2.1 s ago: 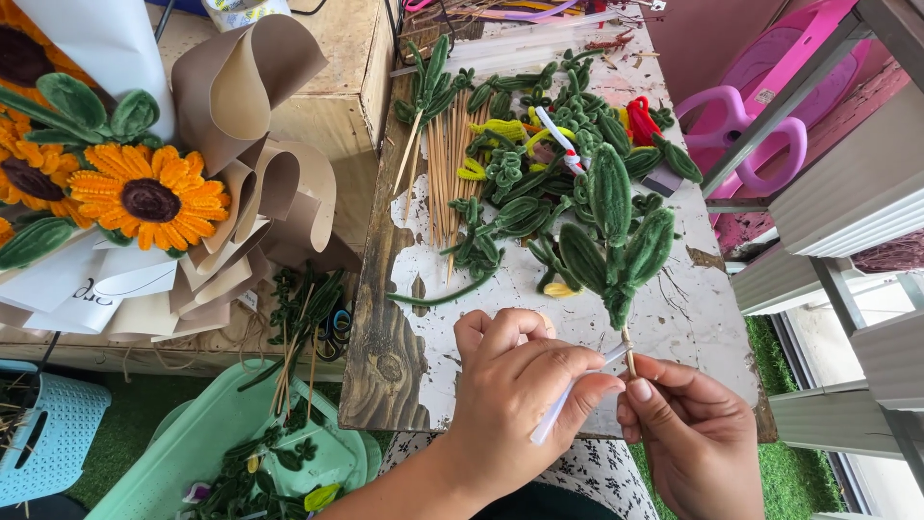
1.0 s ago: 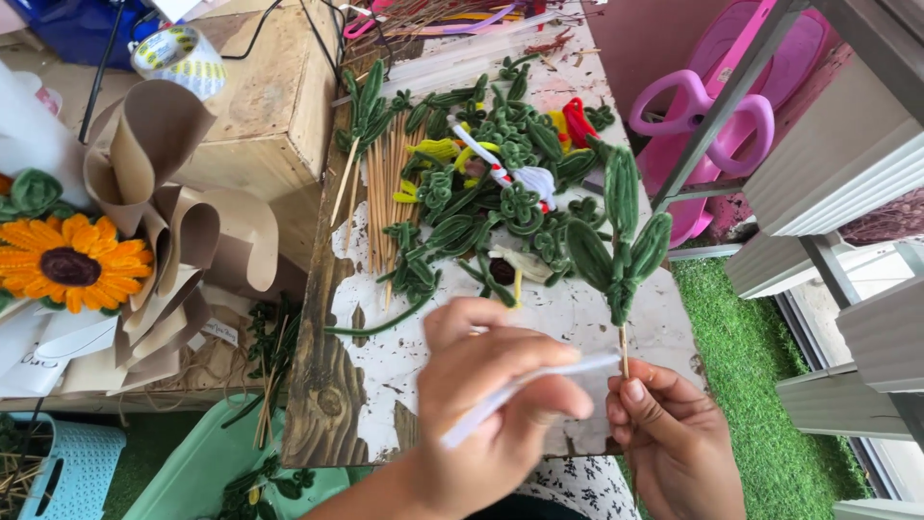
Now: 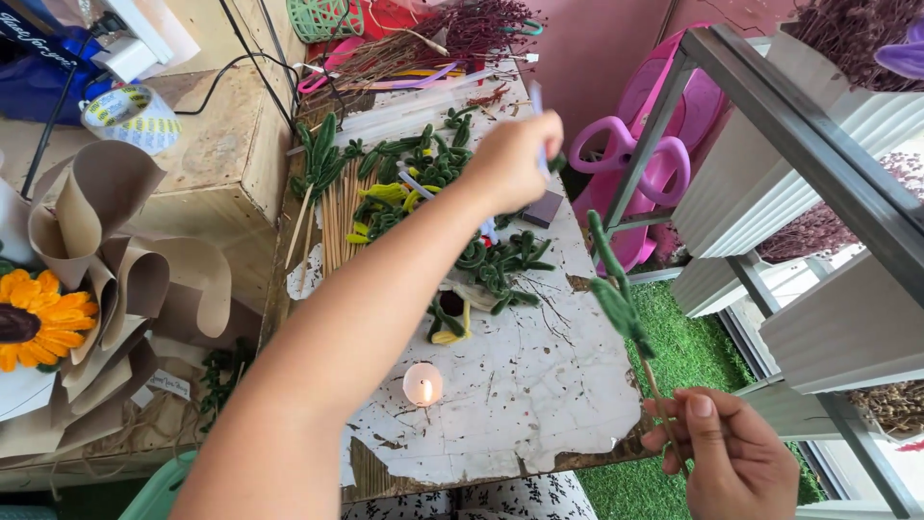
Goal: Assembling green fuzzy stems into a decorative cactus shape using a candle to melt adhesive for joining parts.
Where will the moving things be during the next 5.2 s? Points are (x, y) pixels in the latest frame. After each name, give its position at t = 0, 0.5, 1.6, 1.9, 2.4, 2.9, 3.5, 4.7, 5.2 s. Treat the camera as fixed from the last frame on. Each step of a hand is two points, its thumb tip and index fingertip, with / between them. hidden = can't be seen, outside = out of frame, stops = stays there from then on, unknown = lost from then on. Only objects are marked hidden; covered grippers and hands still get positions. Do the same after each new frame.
translucent glue stick: (540, 130) (522, 277) (525, 294) (516, 248) (219, 360) (328, 419) (360, 416) stops
green fuzzy leaf sprig on a skewer: (621, 300) (470, 230) (479, 356) (509, 352) (519, 309) (512, 309) stops
green fuzzy leaf: (556, 162) (518, 367) (494, 367) (500, 370) (543, 329) (537, 322) (536, 328) stops
left hand: (526, 171)/(548, 160) (515, 345)/(507, 340) (493, 303)/(514, 304) (489, 302)/(524, 296) (176, 441)/(290, 390) (311, 415)/(391, 395) (390, 404)/(399, 392) stops
right hand: (695, 398)/(673, 401) (562, 393)/(571, 369) (510, 399)/(527, 408) (528, 399)/(549, 375) (545, 388)/(557, 383) (544, 382)/(555, 372) (538, 403)/(541, 376) stops

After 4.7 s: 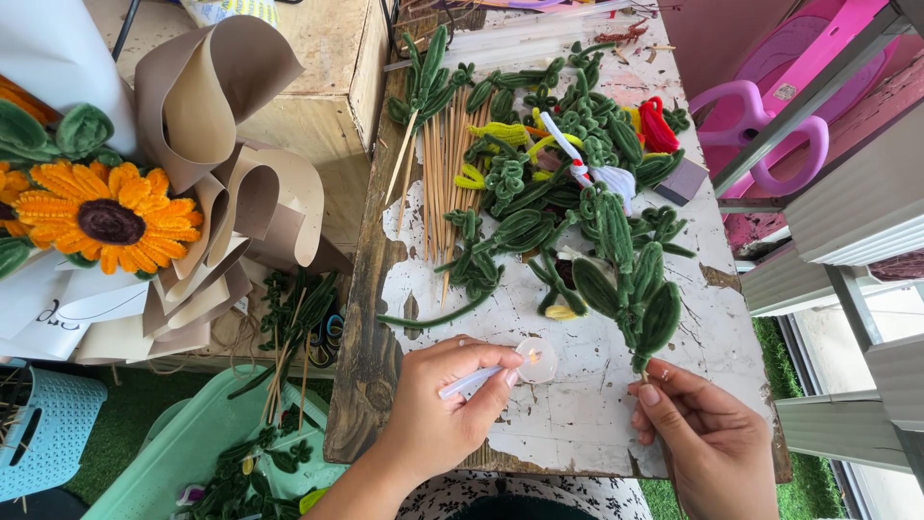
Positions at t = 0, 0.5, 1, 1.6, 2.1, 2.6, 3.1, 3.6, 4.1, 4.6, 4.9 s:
translucent glue stick: (474, 380) (471, 380) (473, 378) (473, 379) (473, 379) (471, 379) (555, 450) (606, 469) (637, 433) (630, 193) (675, 112)
green fuzzy leaf sprig on a skewer: (628, 289) (627, 289) (628, 289) (629, 289) (629, 289) (628, 289) (630, 303) (635, 315) (692, 316) outside outside
green fuzzy leaf: (660, 318) (659, 317) (658, 317) (659, 317) (658, 317) (657, 317) (642, 333) (660, 341) (718, 352) (784, 331) (824, 318)
left hand: (511, 372)/(521, 363) (511, 370)/(522, 361) (510, 372)/(520, 364) (507, 371)/(519, 364) (508, 370)/(520, 364) (509, 370)/(519, 361) (588, 436)/(600, 434) (625, 464)/(650, 462) (693, 438)/(688, 437) (600, 245)/(701, 199) (632, 151)/(670, 147)
right hand: (645, 393)/(647, 368) (645, 393)/(647, 368) (645, 392)/(647, 367) (645, 391)/(647, 366) (644, 392)/(646, 367) (642, 392)/(645, 367) (651, 415)/(649, 388) (656, 436)/(659, 407) (724, 449)/(728, 418) outside outside

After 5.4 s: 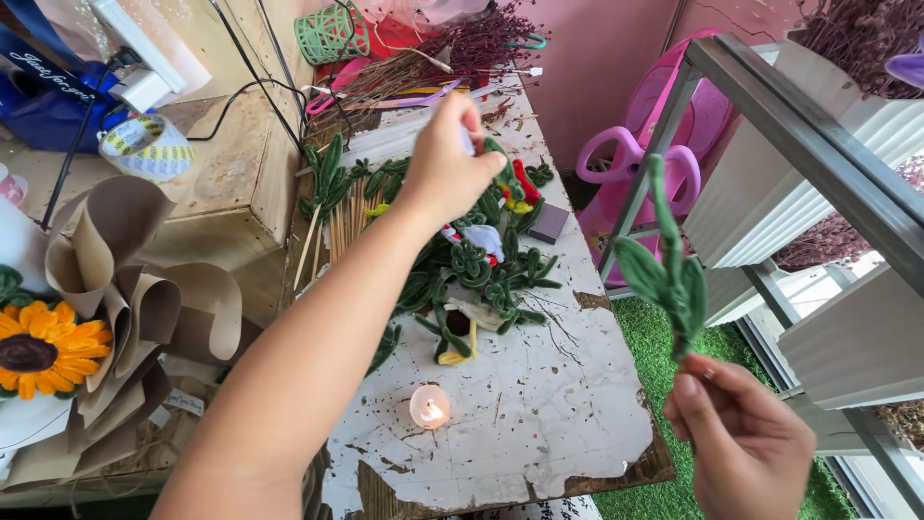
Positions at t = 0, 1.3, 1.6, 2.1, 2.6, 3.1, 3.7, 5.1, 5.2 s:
translucent glue stick: (465, 137) (337, 337) (353, 337) (342, 337) (348, 336) (341, 362) (312, 382) (415, 436) (397, 467)
green fuzzy leaf sprig on a skewer: (670, 274) (458, 281) (462, 283) (458, 286) (456, 286) (465, 305) (474, 318) (529, 261) (492, 226)
green fuzzy leaf: (692, 293) (489, 289) (496, 294) (492, 296) (494, 294) (502, 314) (515, 326) hidden hidden
green fuzzy leaf: (498, 159) (413, 369) (425, 370) (410, 361) (415, 361) (428, 384) (475, 381) hidden hidden
left hand: (496, 156)/(475, 135) (394, 370)/(354, 392) (393, 373)/(369, 392) (401, 364)/(362, 384) (407, 358)/(362, 374) (402, 379)/(362, 396) (376, 387)/(337, 406) (468, 461)/(425, 477) (431, 424)/(395, 446)
right hand: (678, 386)/(681, 364) (501, 378)/(504, 352) (511, 381)/(513, 352) (504, 375)/(503, 357) (490, 358)/(509, 365) (513, 364)/(514, 381) (519, 380)/(524, 397) (506, 350)/(531, 349) (473, 380)/(483, 325)

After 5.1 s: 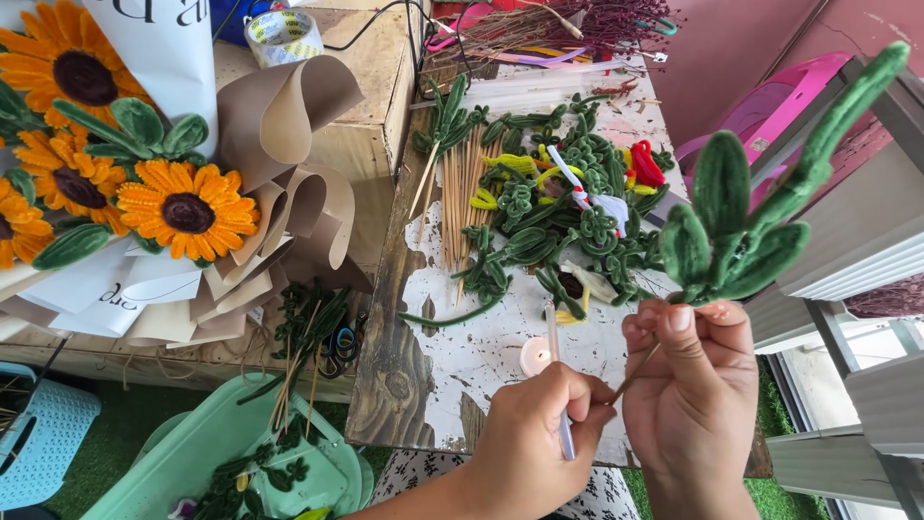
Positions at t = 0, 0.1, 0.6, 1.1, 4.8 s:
translucent glue stick: (559, 378) (547, 402) (379, 141) (414, 142) hidden
green fuzzy leaf sprig on a skewer: (736, 231) (712, 187) (454, 100) (454, 108) hidden
left hand: (607, 413)/(574, 417) (581, 369)/(552, 382) (393, 196)/(409, 177) (420, 187)/(429, 161) (295, 381)/(267, 359)
right hand: (677, 315)/(705, 319) (638, 336)/(652, 287) (707, 361)/(696, 347) (692, 363)/(677, 358) unknown

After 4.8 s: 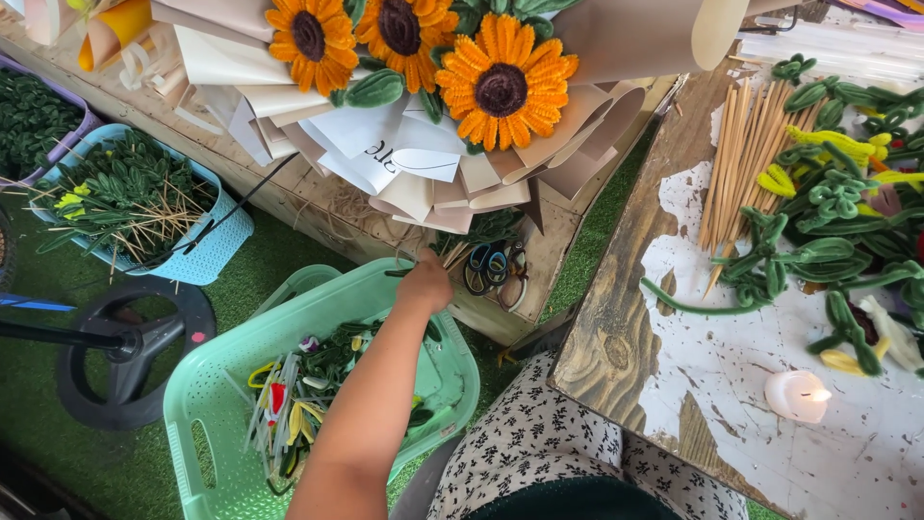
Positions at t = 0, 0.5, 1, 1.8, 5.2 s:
translucent glue stick: hidden hidden hidden (304, 428) (271, 355)
bunch of green leaf sprigs on skewers: (476, 234) (468, 240) (453, 266) (291, 330) hidden
left hand: (442, 286)/(422, 255) (451, 282)/(429, 269) (421, 329)/(411, 324) (328, 415)/(312, 420) (396, 368)/(350, 351)

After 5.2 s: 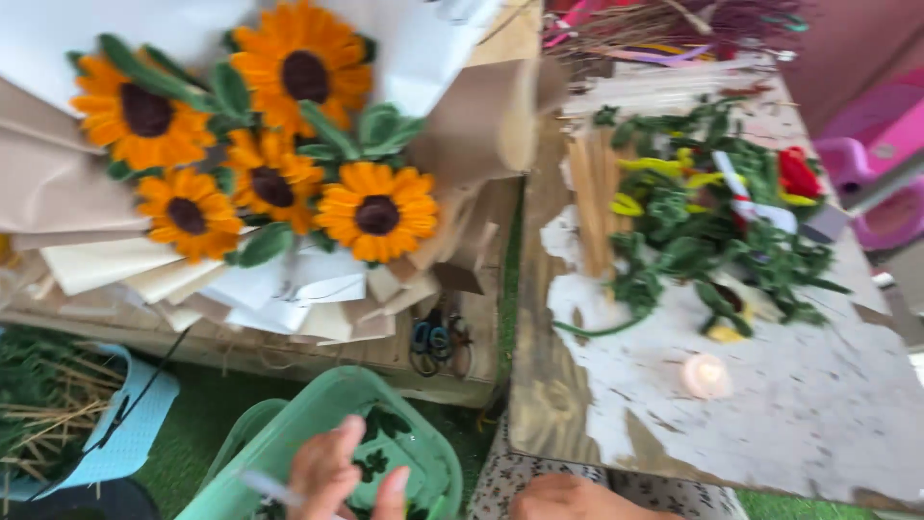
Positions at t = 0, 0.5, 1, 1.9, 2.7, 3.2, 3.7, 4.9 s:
translucent glue stick: (271, 488) (667, 243) (628, 171) (873, 500) (703, 364) (716, 362) outside (704, 312)
wooden skewer: hidden hidden hidden outside outside outside hidden (870, 480)
small lit candle: (706, 377) (706, 377) (706, 377) (706, 377) (706, 377) (718, 397) outside (801, 402)
left hand: (399, 468)/(352, 465) (685, 293)/(689, 296) (642, 231)/(657, 213) outside (750, 417)/(752, 396) (755, 431)/(746, 402) outside (720, 392)/(725, 365)
right hand: outside outside outside outside outside outside outside (866, 485)/(830, 457)

